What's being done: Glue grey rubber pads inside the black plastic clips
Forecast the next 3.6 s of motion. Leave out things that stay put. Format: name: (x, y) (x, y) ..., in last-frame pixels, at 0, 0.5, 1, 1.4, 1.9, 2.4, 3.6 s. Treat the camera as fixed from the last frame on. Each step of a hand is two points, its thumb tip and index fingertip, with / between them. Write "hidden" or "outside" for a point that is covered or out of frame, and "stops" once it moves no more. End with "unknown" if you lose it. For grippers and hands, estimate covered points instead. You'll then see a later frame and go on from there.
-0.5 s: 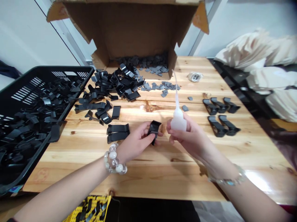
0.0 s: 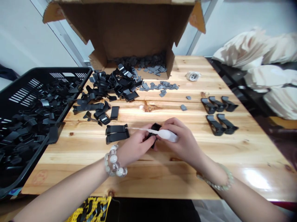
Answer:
white glue bottle with thin nozzle: (168, 135) (173, 129) (171, 132) (172, 129) (178, 125) (174, 126) (167, 133)
black plastic clip: (154, 134) (155, 135) (155, 136) (156, 137) (150, 140) (146, 139) (142, 132)
left hand: (159, 136)/(161, 136) (158, 138)/(163, 129) (159, 138)/(163, 133) (159, 137)/(160, 133) (158, 131)/(158, 132) (153, 130)/(153, 133) (146, 123)/(145, 125)
right hand: (160, 136)/(160, 134) (164, 131)/(163, 130) (163, 132)/(163, 130) (161, 132)/(164, 131) (163, 130)/(166, 129) (160, 131)/(164, 130) (154, 138)/(157, 136)

